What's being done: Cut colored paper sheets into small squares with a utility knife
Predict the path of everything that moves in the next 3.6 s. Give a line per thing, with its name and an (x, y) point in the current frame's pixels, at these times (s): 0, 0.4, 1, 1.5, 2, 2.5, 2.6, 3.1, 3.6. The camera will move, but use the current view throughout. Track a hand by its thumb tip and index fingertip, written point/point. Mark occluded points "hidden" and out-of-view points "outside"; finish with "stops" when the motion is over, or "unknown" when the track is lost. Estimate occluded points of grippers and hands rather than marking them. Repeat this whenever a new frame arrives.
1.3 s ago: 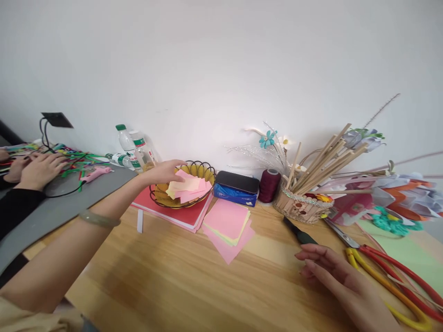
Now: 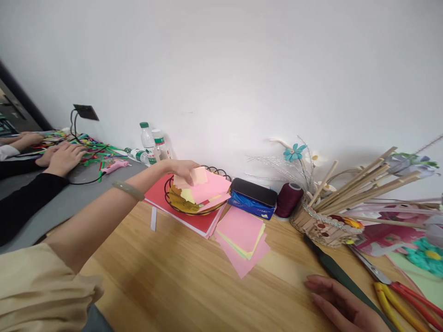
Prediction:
peach paper rectangle: (192, 177) (191, 169) (199, 192) stops
pink paper sheet: (240, 229) (240, 229) (240, 229) (245, 247) (290, 298) (295, 308) (298, 312) (299, 314) (296, 320)
left hand: (192, 185)/(201, 178) (196, 177)/(199, 174) (206, 158)/(207, 156) (235, 235)/(245, 234) (297, 324)/(282, 308) outside/(277, 331) outside (271, 306)/(276, 298) (275, 310)/(281, 319)

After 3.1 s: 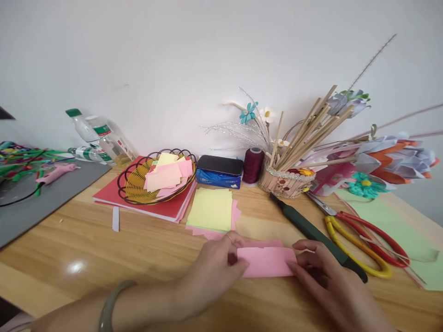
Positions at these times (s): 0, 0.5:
left hand: (242, 262)/(246, 255) (245, 264)/(251, 270)
right hand: (291, 261)/(292, 253) (291, 274)/(281, 264)

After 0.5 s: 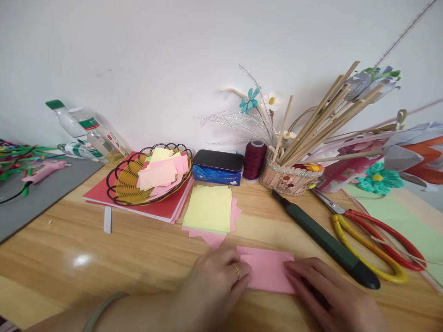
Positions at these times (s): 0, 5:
left hand: (245, 270)/(252, 275) (239, 253)/(235, 268)

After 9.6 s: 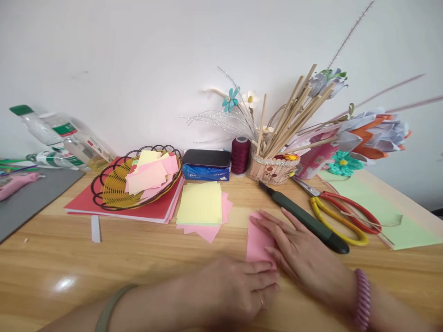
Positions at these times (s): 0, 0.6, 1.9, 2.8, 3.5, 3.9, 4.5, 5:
green utility knife: (305, 219) (283, 202) (285, 255) (284, 256) (285, 261) (285, 259) (284, 253) (284, 246)
pink paper sheet: (260, 242) (243, 210) (248, 215) stops
left hand: (266, 297)/(275, 286) (242, 244)/(256, 237) (254, 216)/(252, 195) (254, 216)/(251, 195) unknown
right hand: (269, 243)/(258, 216) (285, 211)/(282, 190) (322, 278)/(272, 241) (325, 276)/(271, 237) (306, 283)/(278, 243) (304, 280)/(275, 239) (309, 270)/(273, 236) (311, 262)/(273, 231)

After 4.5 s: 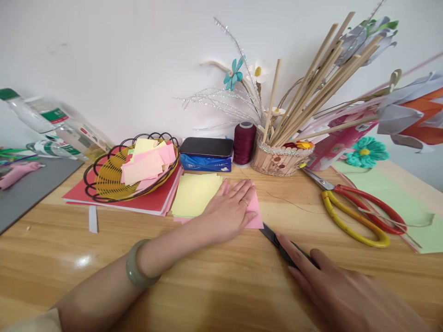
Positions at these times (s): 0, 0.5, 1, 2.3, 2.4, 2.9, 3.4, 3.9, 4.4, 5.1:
green utility knife: (289, 251) (290, 244) (288, 238) (281, 218) (281, 218) (278, 212) (276, 207) (276, 204) (277, 189) (282, 191)
right hand: (318, 271)/(279, 234) (320, 263)/(278, 228) (321, 261)/(273, 224) (296, 232)/(270, 205) (296, 231)/(270, 204) (294, 224)/(269, 199) (293, 219)/(268, 196) (284, 212)/(268, 193) (278, 198)/(271, 180) (274, 196)/(271, 184)

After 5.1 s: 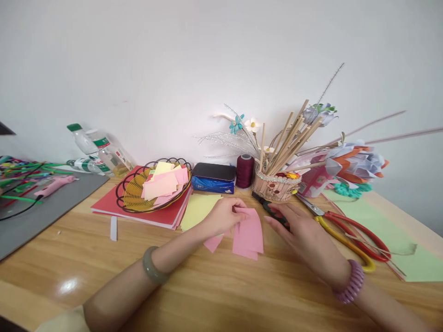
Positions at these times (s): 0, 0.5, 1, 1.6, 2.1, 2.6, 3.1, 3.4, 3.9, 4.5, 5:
green utility knife: (276, 213) (291, 226) stops
pink paper sheet: (251, 229) (262, 205) (245, 228) (244, 209) (248, 211) stops
pink paper rectangle: (241, 246) (241, 246) (240, 245) (236, 218) stops
yellow paper sheet: (198, 210) (198, 210) (198, 210) (206, 210) (229, 221) (262, 260) (263, 253) (264, 253) (254, 256) (256, 289) (248, 253)
yellow paper sheet: hidden hidden hidden hidden (207, 206) (211, 219) stops
left hand: (247, 216)/(246, 216) (237, 193)/(233, 193) (217, 186)/(218, 189) (198, 228)/(201, 233) (216, 229)/(219, 229) (252, 276)/(249, 281) (246, 261)/(249, 270) (243, 255)/(242, 266) (231, 250)/(228, 260) (249, 321)/(252, 322) (238, 273)/(241, 281)
right hand: (268, 217)/(267, 207) (272, 207)/(269, 216) (255, 263)/(246, 240) (249, 259)/(244, 231) (266, 266)/(253, 240) (299, 292)/(276, 279) (300, 280)/(288, 272) (284, 265)/(281, 254) (270, 250)/(271, 239) (239, 219)/(231, 208) (270, 291)/(258, 253)

